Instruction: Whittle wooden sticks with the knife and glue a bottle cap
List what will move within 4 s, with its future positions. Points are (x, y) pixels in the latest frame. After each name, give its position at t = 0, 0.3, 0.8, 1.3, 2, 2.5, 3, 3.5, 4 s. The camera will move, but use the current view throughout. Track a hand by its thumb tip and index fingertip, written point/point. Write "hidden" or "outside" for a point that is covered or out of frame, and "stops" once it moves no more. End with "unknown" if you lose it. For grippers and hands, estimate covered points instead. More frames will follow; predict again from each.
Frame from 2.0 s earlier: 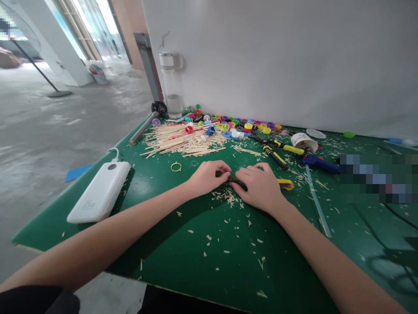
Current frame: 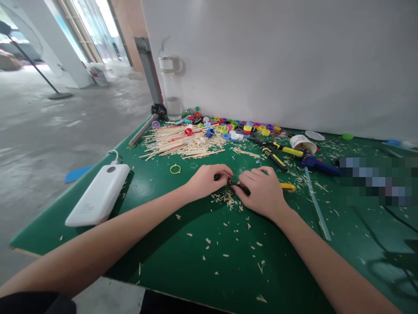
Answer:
right hand: (236, 185)/(242, 188) (236, 184)/(240, 186) (235, 185)/(242, 188) (234, 184)/(239, 186) (239, 184)/(248, 187) (240, 185)/(251, 188) (237, 185)/(246, 188) stops

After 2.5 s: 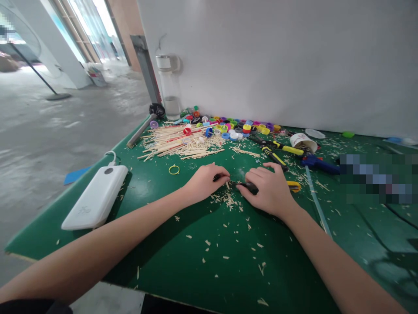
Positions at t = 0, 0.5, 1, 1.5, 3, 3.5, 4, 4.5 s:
right hand: (240, 185)/(252, 188) (237, 185)/(246, 188) (238, 187)/(247, 191) (240, 185)/(247, 188) (239, 185)/(245, 188) stops

